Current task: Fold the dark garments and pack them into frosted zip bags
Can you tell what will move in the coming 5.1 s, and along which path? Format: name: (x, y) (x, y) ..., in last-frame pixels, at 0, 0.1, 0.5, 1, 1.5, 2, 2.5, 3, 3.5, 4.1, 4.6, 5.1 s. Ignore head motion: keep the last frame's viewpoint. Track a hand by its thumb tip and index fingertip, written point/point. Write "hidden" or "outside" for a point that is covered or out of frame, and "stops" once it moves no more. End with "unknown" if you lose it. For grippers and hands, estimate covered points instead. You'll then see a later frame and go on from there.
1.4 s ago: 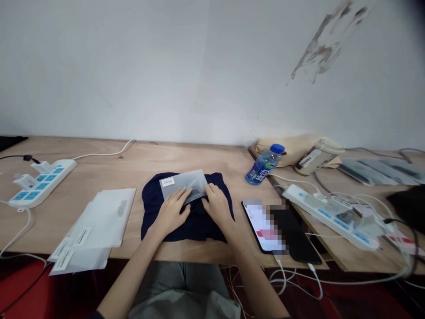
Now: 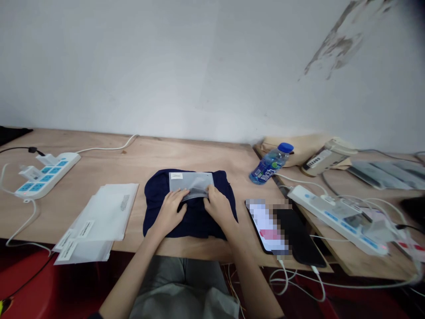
left hand: (184, 203)/(190, 190) (185, 204)/(191, 191) (191, 220)/(190, 192) (188, 205)/(189, 194) (183, 193)/(187, 193) (184, 198)/(187, 190) (181, 192)/(189, 188) (185, 198)/(197, 190) (190, 207)/(194, 191) (160, 199)/(161, 199) (167, 198)/(166, 205) (169, 198)/(168, 204)
right hand: (208, 196)/(206, 193) (210, 194)/(208, 190) (208, 194)/(208, 192) (204, 203)/(203, 193) (205, 194)/(204, 195) (199, 201)/(201, 195) (203, 195)/(198, 191) (207, 202)/(204, 196) (202, 207)/(201, 196) (223, 209)/(219, 206) (170, 204)/(171, 205) (171, 203)/(171, 206)

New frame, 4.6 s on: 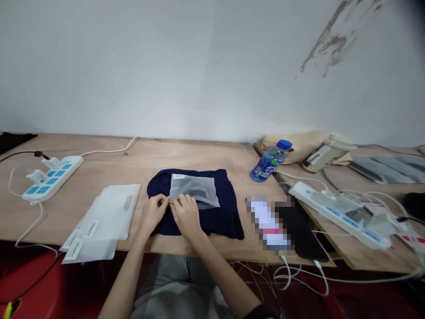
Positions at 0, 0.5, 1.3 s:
left hand: (169, 197)/(168, 204) (171, 197)/(170, 203) (175, 193)/(174, 183)
right hand: (172, 203)/(173, 204) (173, 202)/(173, 205) (218, 196)/(219, 195)

